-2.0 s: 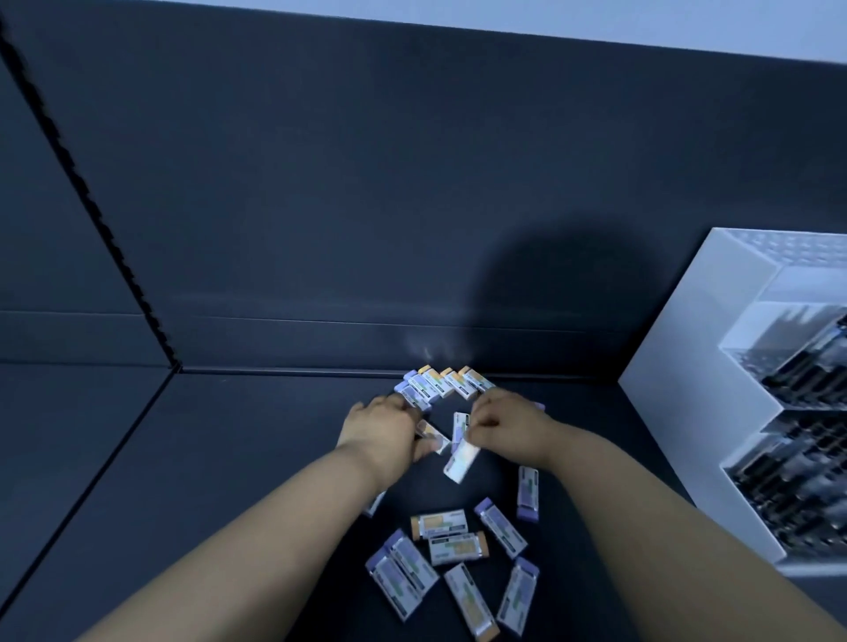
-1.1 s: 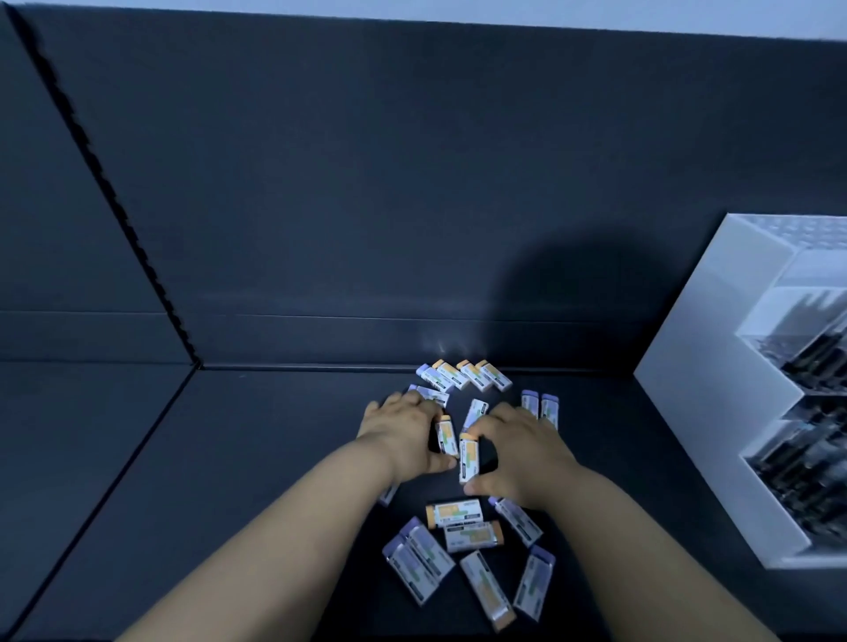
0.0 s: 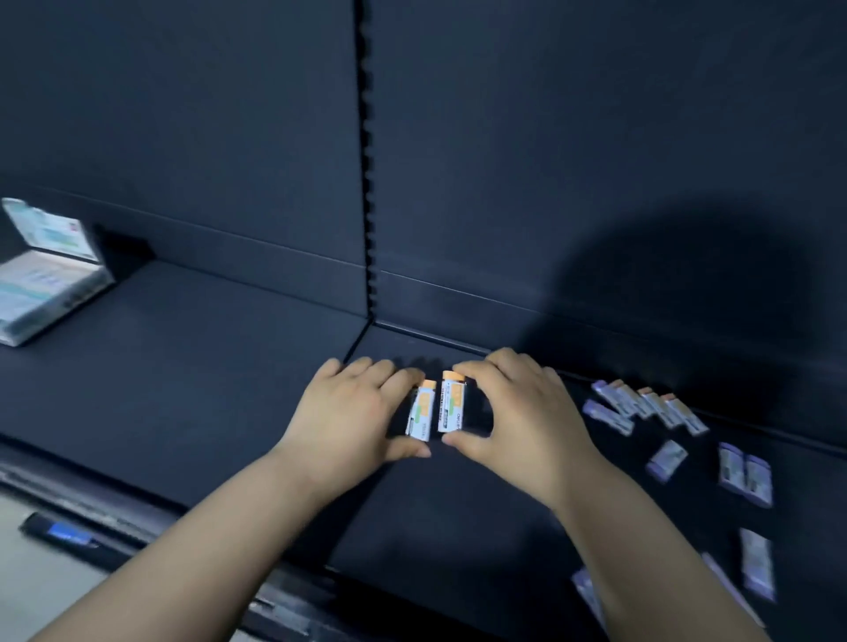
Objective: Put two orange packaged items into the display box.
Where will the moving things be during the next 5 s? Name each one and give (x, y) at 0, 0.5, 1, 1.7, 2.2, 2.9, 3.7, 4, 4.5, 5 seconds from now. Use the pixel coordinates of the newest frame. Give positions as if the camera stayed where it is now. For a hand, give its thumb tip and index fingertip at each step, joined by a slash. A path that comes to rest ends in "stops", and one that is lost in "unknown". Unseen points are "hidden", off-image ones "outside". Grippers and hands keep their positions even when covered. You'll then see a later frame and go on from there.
orange-ended packaged eraser: (421, 410) (86, 346) outside outside outside outside outside outside hidden hidden
orange-ended packaged eraser: (451, 402) (159, 354) (61, 276) (27, 265) (41, 271) (76, 282) stops
left hand: (432, 463)/(408, 391) (129, 409)/(125, 342) (55, 297)/(56, 249) outside/(29, 229) outside/(26, 243) outside/(19, 268) outside/(20, 271) outside/(21, 268) outside/(27, 228) (5, 285)/(55, 237)
right hand: (440, 440)/(449, 369) (143, 393)/(168, 331) (37, 297)/(62, 252) outside/(42, 244) (14, 280)/(63, 247) (54, 288)/(90, 266) (62, 286)/(93, 271) (59, 286)/(95, 268) (10, 246)/(67, 221) (18, 278)/(84, 239)

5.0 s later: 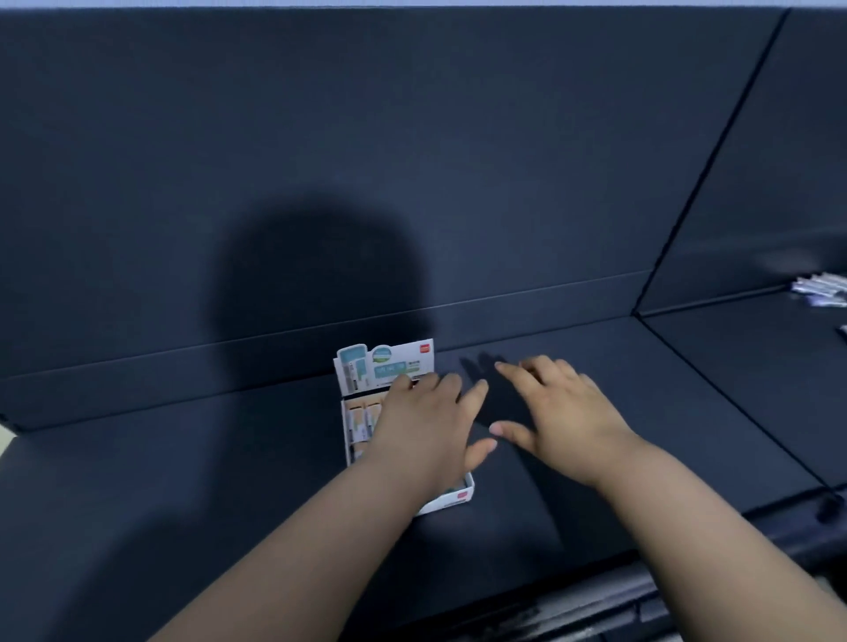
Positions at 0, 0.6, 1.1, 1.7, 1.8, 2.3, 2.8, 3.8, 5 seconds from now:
orange-ended packaged eraser: hidden (817, 286) (817, 286) (817, 286) (817, 286) (817, 286) (820, 286) (823, 300) (840, 293)
orange-ended packaged eraser: hidden (831, 283) (831, 283) (831, 283) (831, 283) (831, 283) (832, 284) (830, 294) outside
left hand: (502, 424)/(491, 356) (734, 419)/(694, 359) (778, 384)/(741, 334) (819, 339)/(784, 300) (846, 328)/(809, 292) outside outside/(816, 274) outside/(813, 279) outside/(838, 261)
right hand: (484, 415)/(493, 347) (753, 436)/(726, 363) (773, 386)/(751, 330) (815, 328)/(794, 284) (843, 320)/(819, 279) outside outside/(825, 268) outside/(814, 278) outside

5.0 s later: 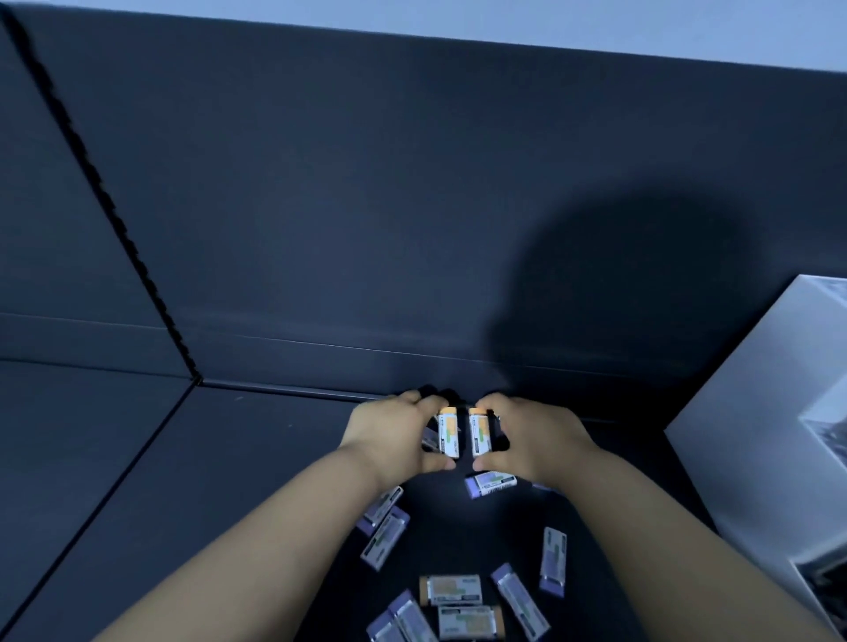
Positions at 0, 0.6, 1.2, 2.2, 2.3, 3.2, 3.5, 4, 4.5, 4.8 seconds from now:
orange-ended packaged eraser: (449, 433) (280, 458) outside outside outside outside outside outside outside outside
orange-ended packaged eraser: (479, 433) (309, 460) outside outside outside outside outside outside outside outside
left hand: (461, 451)/(452, 387) (276, 484)/(280, 405) outside outside outside outside outside outside outside outside
right hand: (468, 457)/(471, 400) (282, 493)/(302, 425) outside outside outside outside outside outside outside outside

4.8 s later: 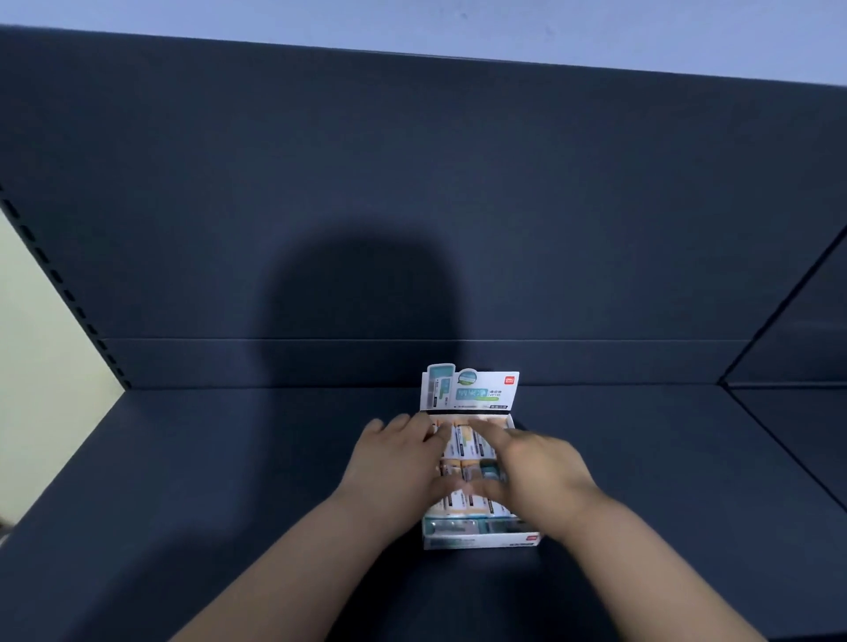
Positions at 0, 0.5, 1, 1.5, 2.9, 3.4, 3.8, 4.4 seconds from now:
left hand: (469, 462)/(456, 397) (476, 464)/(448, 428) (697, 476)/(664, 408) outside outside outside outside outside
right hand: (456, 473)/(462, 405) (463, 442)/(477, 387) (674, 466)/(663, 402) outside outside outside outside outside

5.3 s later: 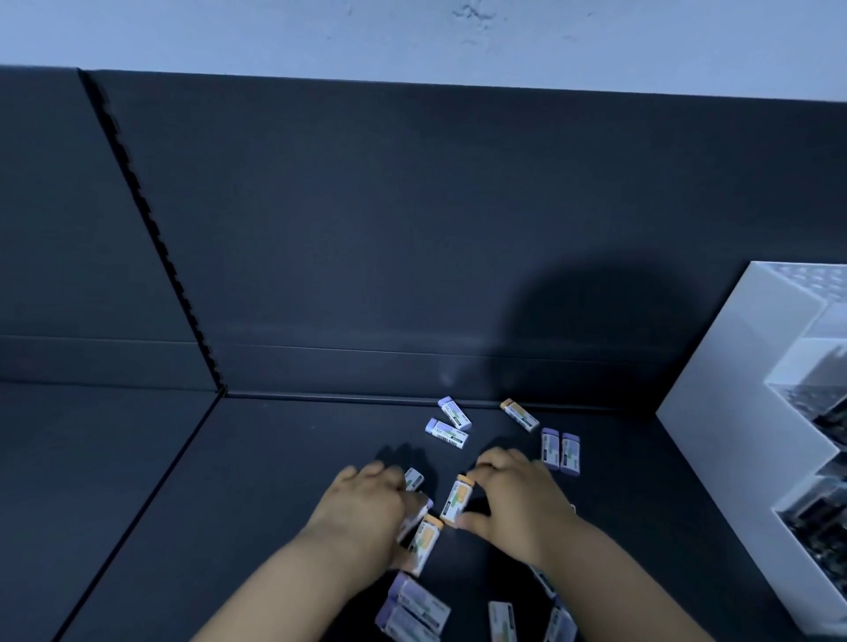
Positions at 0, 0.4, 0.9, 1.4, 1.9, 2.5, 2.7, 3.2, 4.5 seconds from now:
orange-ended packaged eraser: (457, 500) (470, 503) (473, 506) (475, 494) (417, 486) outside outside outside outside
orange-ended packaged eraser: (423, 544) (444, 552) (443, 554) (441, 511) (367, 477) outside outside outside outside
left hand: (421, 546)/(437, 484) (440, 553)/(446, 489) (440, 576)/(451, 500) (451, 534)/(440, 472) (384, 498)/(374, 429) outside outside outside outside
right hand: (449, 509)/(457, 459) (462, 519)/(463, 461) (461, 535)/(463, 460) (460, 522)/(468, 458) (403, 522)/(406, 455) outside outside outside outside

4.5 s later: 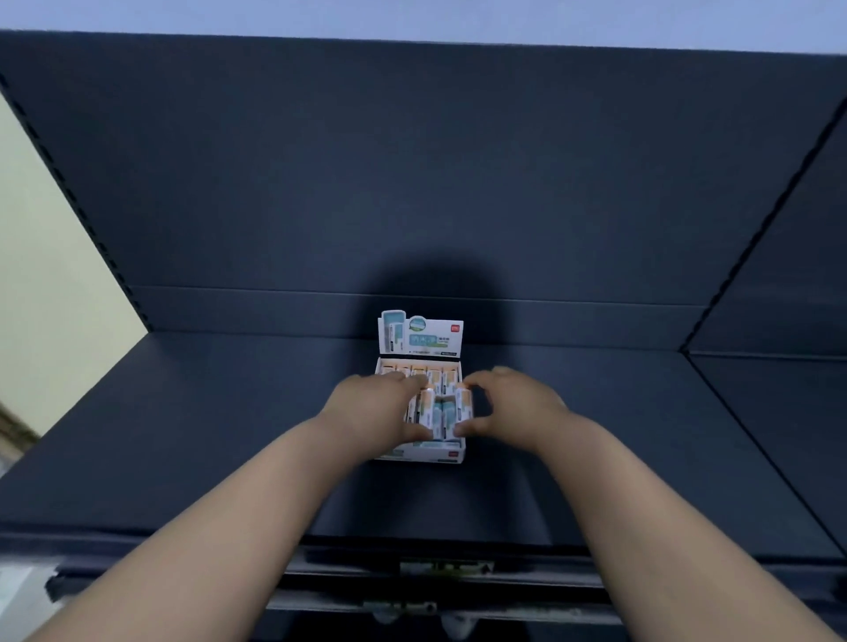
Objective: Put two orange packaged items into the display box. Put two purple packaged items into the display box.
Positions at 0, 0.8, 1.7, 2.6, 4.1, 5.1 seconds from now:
orange-ended packaged eraser: (463, 405) (450, 413) (448, 415) hidden hidden hidden
left hand: (437, 419)/(430, 360) (448, 429)/(433, 392) (415, 401)/(408, 362) (553, 434)/(551, 381) outside outside
right hand: (450, 427)/(458, 377) (436, 432)/(454, 395) (437, 393)/(448, 353) (552, 444)/(565, 383) outside outside

